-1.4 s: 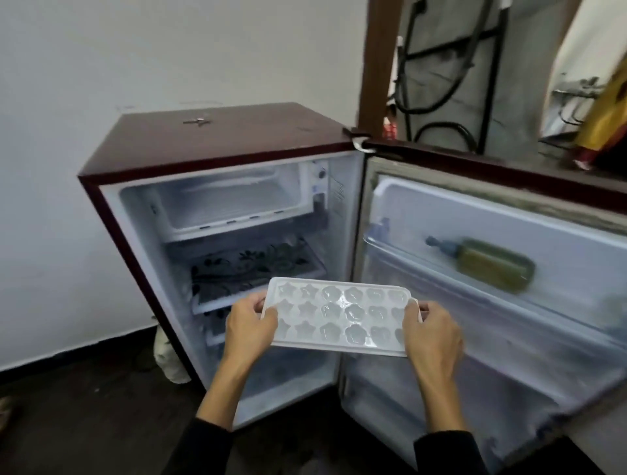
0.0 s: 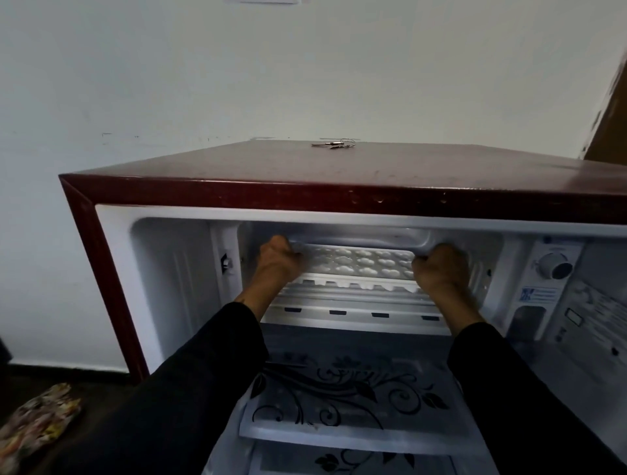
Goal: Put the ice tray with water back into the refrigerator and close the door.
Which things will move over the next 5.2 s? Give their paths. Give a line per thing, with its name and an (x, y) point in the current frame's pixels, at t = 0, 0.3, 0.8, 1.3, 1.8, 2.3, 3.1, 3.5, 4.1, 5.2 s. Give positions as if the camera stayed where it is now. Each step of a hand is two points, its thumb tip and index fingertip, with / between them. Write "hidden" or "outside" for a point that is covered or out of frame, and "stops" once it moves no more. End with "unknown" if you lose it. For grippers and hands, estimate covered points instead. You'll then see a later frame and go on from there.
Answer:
maroon refrigerator door: outside outside outside outside outside outside hidden outside outside (433, 461)
left hand: (300, 252)/(287, 248) (301, 256)/(287, 255) (302, 275)/(294, 274) unknown
right hand: (419, 256)/(428, 260) (416, 254)/(425, 263) (454, 262)/(456, 286) unknown

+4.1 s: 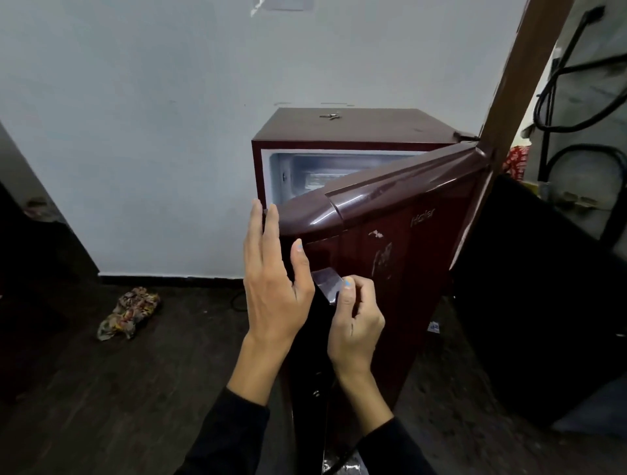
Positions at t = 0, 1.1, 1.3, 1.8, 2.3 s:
maroon refrigerator door: (382, 284) (376, 262) stops
left hand: (294, 240)/(270, 206) (262, 173)/(251, 148) stops
right hand: (353, 281)/(340, 282) (257, 214)/(279, 202) (258, 212)/(279, 199) (259, 209)/(279, 196) (257, 206)/(275, 197)

